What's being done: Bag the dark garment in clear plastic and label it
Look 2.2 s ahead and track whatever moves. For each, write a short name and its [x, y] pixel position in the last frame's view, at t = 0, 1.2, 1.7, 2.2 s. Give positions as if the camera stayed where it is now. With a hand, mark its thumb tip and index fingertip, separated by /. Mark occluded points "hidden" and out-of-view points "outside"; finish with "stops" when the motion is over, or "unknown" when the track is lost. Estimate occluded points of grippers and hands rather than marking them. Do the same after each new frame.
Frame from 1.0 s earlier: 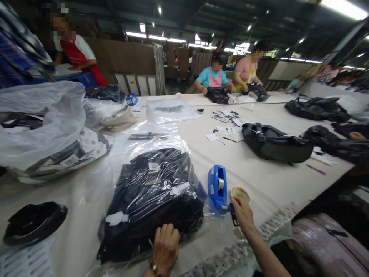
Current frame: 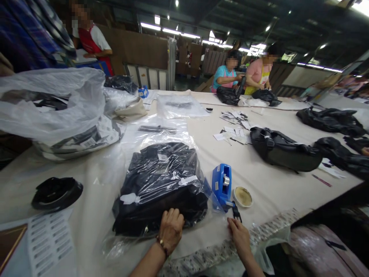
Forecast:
dark garment in clear plastic bag: [161, 187] [158, 188] [160, 181] [161, 175]
left hand: [182, 218]/[182, 224] [190, 218]/[194, 214] unknown

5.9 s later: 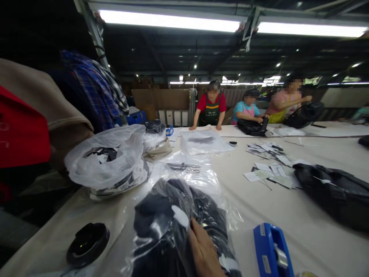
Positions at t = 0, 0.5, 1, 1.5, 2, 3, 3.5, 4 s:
dark garment in clear plastic bag: [179, 231] [186, 249] [188, 266] [188, 269] outside stops

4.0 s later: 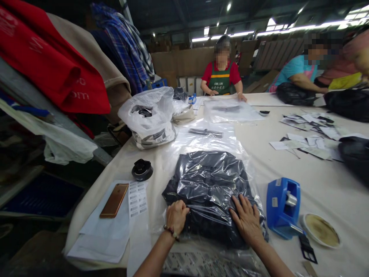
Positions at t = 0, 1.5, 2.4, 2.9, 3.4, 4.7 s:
dark garment in clear plastic bag: [212, 195] [207, 192] [221, 192] [215, 183] stops
strip of white barcode labels: [138, 206] [138, 206] [138, 206] [138, 206] [138, 206] [137, 197]
left hand: [185, 208]/[185, 212] [181, 218]/[190, 206] [184, 219]/[187, 206] [137, 211]/[135, 211] [139, 213]/[139, 210] [142, 204]/[145, 205]

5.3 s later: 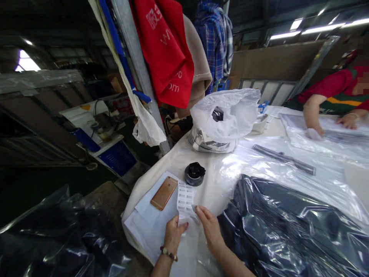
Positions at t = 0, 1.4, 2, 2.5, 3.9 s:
strip of white barcode labels: [186, 206] [185, 191] [185, 191] [185, 191] hidden
small white barcode sticker: [195, 209] [311, 221] [305, 217] [304, 220] hidden
left hand: [189, 224]/[187, 216] [311, 216]/[303, 216] [306, 216]/[303, 216] [304, 216]/[301, 218] [314, 249]/[304, 228]
right hand: [197, 210]/[194, 209] outside/[288, 247] [297, 267]/[285, 246] [297, 267]/[286, 246] [289, 260]/[282, 239]

